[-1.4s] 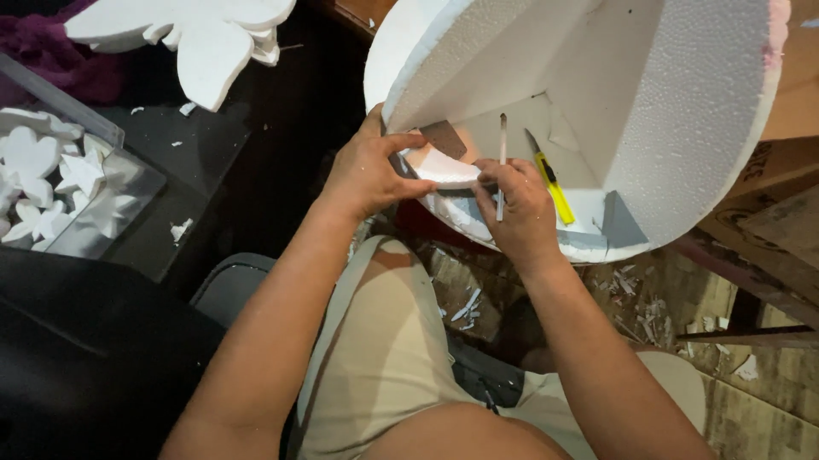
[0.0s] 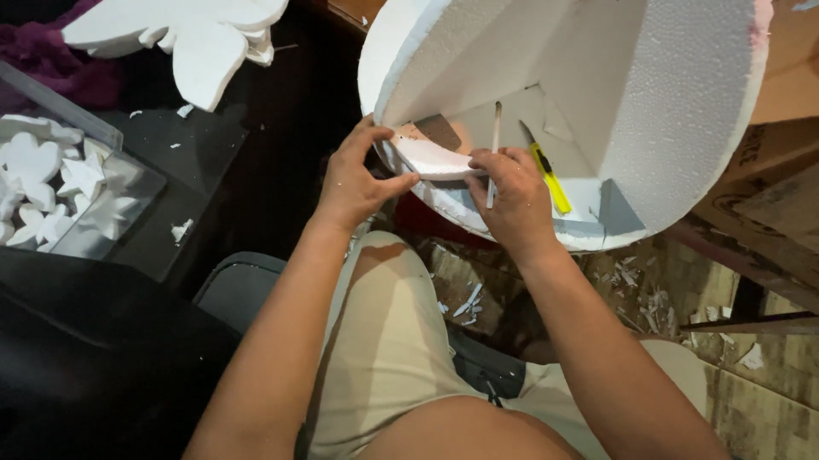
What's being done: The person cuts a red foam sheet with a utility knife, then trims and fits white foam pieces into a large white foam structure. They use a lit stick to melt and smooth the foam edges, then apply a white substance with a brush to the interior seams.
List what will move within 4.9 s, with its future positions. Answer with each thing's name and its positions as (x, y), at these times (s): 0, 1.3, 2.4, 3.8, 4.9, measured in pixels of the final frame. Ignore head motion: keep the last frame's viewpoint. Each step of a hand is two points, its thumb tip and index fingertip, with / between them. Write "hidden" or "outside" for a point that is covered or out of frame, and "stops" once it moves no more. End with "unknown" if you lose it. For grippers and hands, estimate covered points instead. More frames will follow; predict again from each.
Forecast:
small curved white foam piece: (433, 158) (466, 167) stops
thin white stick with burnt tip: (494, 155) (501, 157) (452, 252) (453, 231) (438, 228)
left hand: (418, 177)/(390, 131) (459, 175)/(460, 164) (459, 190)/(460, 161) stops
right hand: (472, 178)/(472, 167) (474, 180)/(476, 165) (450, 261)/(447, 247) (451, 232)/(450, 211) (438, 219)/(434, 207)

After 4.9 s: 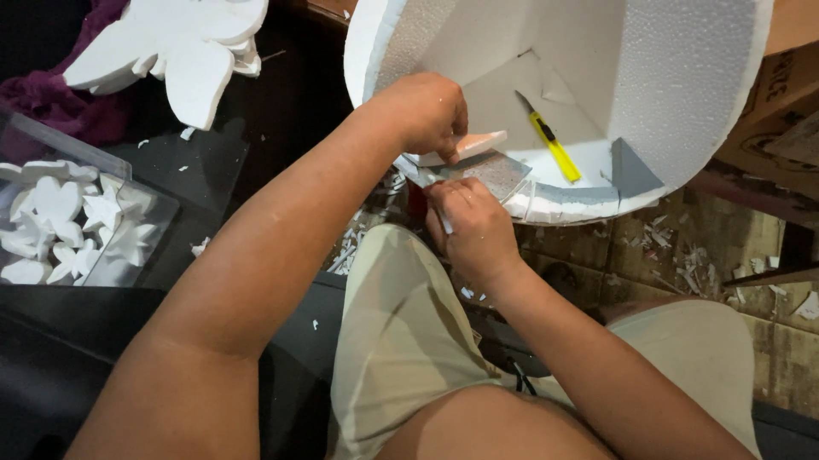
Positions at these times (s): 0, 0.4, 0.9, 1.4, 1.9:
thin white stick with burnt tip: (439, 212) (460, 189) (460, 219) (555, 174) (527, 179)
right hand: (438, 204)/(432, 192) (441, 187)/(439, 189) (453, 219)/(456, 237) (531, 172)/(534, 167) (515, 175)/(515, 169)

